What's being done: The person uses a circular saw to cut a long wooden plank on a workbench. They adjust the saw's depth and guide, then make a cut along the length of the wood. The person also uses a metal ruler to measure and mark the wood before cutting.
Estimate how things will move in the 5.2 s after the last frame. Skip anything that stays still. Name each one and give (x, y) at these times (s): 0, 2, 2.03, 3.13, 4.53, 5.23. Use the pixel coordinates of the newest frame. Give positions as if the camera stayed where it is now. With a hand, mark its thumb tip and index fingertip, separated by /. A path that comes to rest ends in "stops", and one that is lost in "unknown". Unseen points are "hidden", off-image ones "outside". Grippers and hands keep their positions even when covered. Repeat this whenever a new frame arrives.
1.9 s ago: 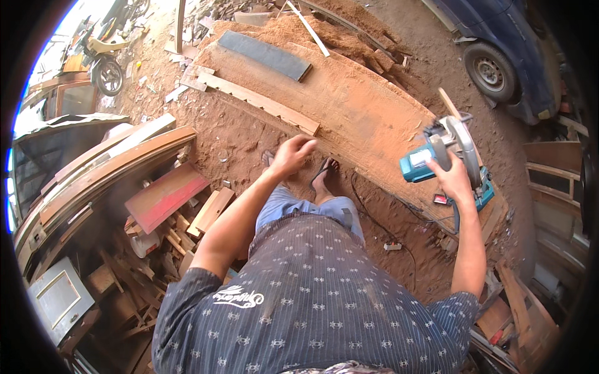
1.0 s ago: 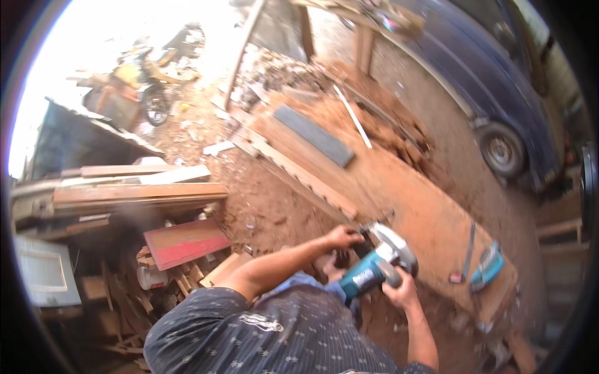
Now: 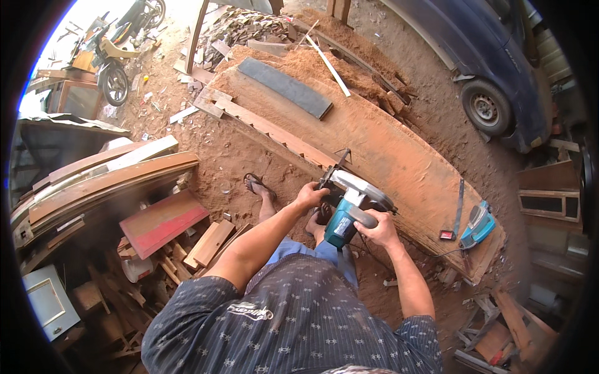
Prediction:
teal and silver circular saw: (354, 204) (311, 174) (311, 174) (288, 165) (259, 149) (246, 139)
left hand: (328, 190)/(325, 189) (291, 166)/(289, 166) (290, 166)/(288, 166) (269, 156)/(269, 156) (244, 141)/(246, 142) (234, 134)/(236, 136)
right hand: (357, 224)/(363, 216) (313, 191)/(317, 185) (312, 190)/(316, 184) (285, 178)/(290, 173) (253, 160)/(260, 155) (240, 150)/(246, 146)

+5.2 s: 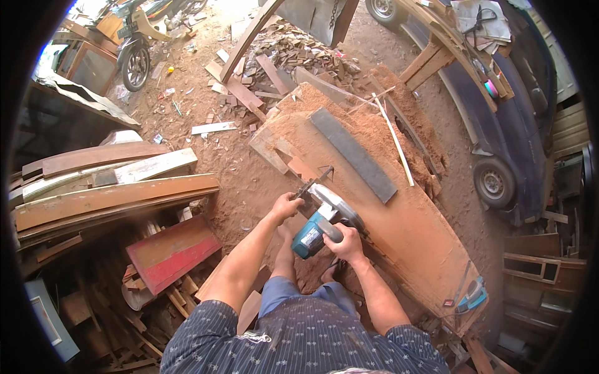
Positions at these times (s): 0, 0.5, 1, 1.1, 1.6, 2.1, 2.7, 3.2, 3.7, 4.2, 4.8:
teal and silver circular saw: (323, 217) (313, 208) (306, 200) (304, 197) (293, 189) (290, 184) (279, 173) (269, 160) (352, 197) (480, 258) (444, 271)
long notched wooden plank: (307, 175) (307, 175) (307, 175) (307, 175) (307, 175) (307, 175) (307, 175) (307, 175) (307, 175) (304, 196) (315, 191)
left hand: (303, 201)/(301, 200) (296, 194)/(295, 195) (292, 188)/(291, 190) (290, 186)/(289, 188) (280, 178)/(280, 178) (274, 173)/(274, 173) (263, 165)/(264, 165) (252, 153)/(253, 154) (299, 178)/(299, 175) (371, 249)/(380, 228) (393, 245)/(403, 232)
right hand: (326, 236)/(331, 232) (317, 227)/(323, 223) (309, 220)/(316, 214) (306, 218)/(314, 212) (293, 209)/(303, 204) (288, 202)/(298, 200) (274, 191)/(285, 188) (261, 177)/(269, 172) (341, 222)/(348, 210) (478, 251)/(476, 238) (418, 274)/(420, 273)

